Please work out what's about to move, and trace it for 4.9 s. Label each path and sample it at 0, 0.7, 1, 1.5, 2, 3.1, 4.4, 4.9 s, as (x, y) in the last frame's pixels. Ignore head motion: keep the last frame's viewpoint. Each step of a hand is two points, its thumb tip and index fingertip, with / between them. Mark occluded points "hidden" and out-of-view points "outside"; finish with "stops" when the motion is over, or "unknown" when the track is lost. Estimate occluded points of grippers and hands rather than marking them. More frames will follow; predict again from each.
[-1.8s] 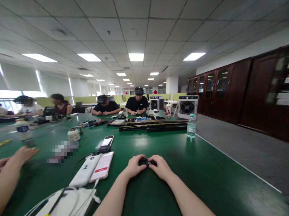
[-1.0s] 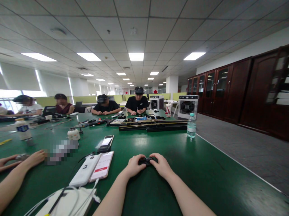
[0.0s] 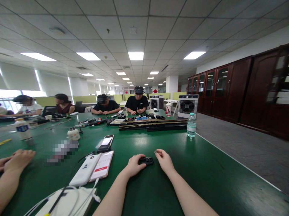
small rubber band: (155, 151) (156, 151) (156, 151) (156, 150) (154, 151) (148, 159) stops
right hand: (156, 153)/(155, 151) (157, 152)/(156, 150) (157, 152)/(156, 150) (157, 152)/(156, 150) (155, 152)/(154, 150) (150, 164)/(147, 161) (152, 162)/(150, 156) (152, 162)/(149, 157)

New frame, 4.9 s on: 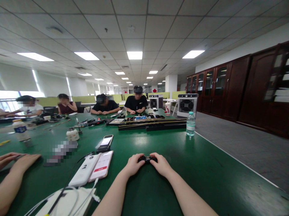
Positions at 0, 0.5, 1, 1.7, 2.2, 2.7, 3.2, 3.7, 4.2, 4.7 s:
small rubber band: (147, 158) (147, 159) (148, 159) (147, 159) (147, 159) (148, 159) (149, 157) (153, 151) (155, 150) (156, 149)
right hand: (151, 161)/(149, 156) (151, 161)/(149, 156) (151, 162)/(149, 155) (150, 163)/(147, 159) (150, 163)/(147, 160) (150, 160)/(148, 158) (151, 158)/(149, 156) (154, 153)/(153, 152) (155, 150)/(156, 150) (156, 149)/(157, 149)

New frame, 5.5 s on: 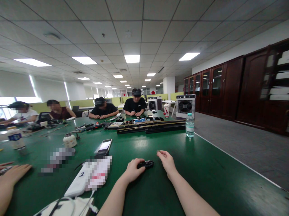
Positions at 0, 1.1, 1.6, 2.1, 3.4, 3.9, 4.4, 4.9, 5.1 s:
small rubber band: (158, 151) (159, 151) (159, 151) (159, 151) (147, 163) stops
right hand: (157, 152)/(159, 152) (158, 152)/(160, 151) (158, 151)/(160, 151) (158, 151)/(159, 151) (151, 168)/(147, 163) (152, 168)/(149, 160) stops

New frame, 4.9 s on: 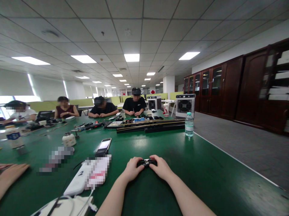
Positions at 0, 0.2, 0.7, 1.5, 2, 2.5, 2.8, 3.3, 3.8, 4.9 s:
small rubber band: (147, 162) (147, 162) (147, 162) (147, 162) (147, 163) (147, 163) (146, 163) (150, 156) (155, 152) (157, 152)
right hand: (151, 165)/(149, 158) (151, 165)/(149, 158) (151, 164)/(149, 158) (151, 164)/(149, 158) (149, 167)/(146, 163) (149, 166)/(146, 163) (149, 166)/(146, 163) (152, 158)/(150, 155) (155, 154)/(156, 153) (157, 152)/(158, 152)

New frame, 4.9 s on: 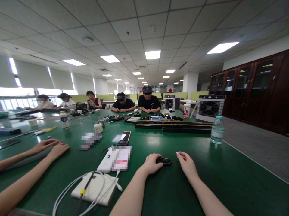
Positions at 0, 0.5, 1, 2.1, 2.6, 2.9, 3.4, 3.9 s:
small rubber band: (177, 153) (177, 153) (174, 153) (165, 159) stops
right hand: (178, 153)/(178, 153) (177, 153)/(177, 153) (174, 155)/(175, 152) (168, 161)/(165, 158) (168, 165)/(165, 162) (168, 165)/(165, 161) (169, 164)/(166, 158) (170, 165)/(167, 157)

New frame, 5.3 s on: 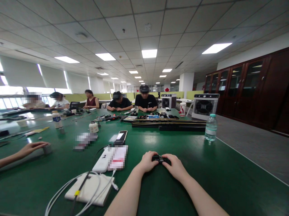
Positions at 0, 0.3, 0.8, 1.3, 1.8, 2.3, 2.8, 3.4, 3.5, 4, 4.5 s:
small rubber band: (161, 159) (162, 159) (161, 159) (163, 156) (169, 152) (171, 152) (164, 152) (161, 156) (161, 157) stops
right hand: (164, 162)/(161, 158) (164, 163)/(161, 160) (164, 163)/(161, 160) (166, 157)/(163, 154) (170, 153)/(170, 151) (172, 152)/(171, 153) (166, 155)/(164, 151) (164, 159)/(161, 156) (163, 160)/(161, 157) (163, 163)/(160, 160) (163, 163)/(160, 160)

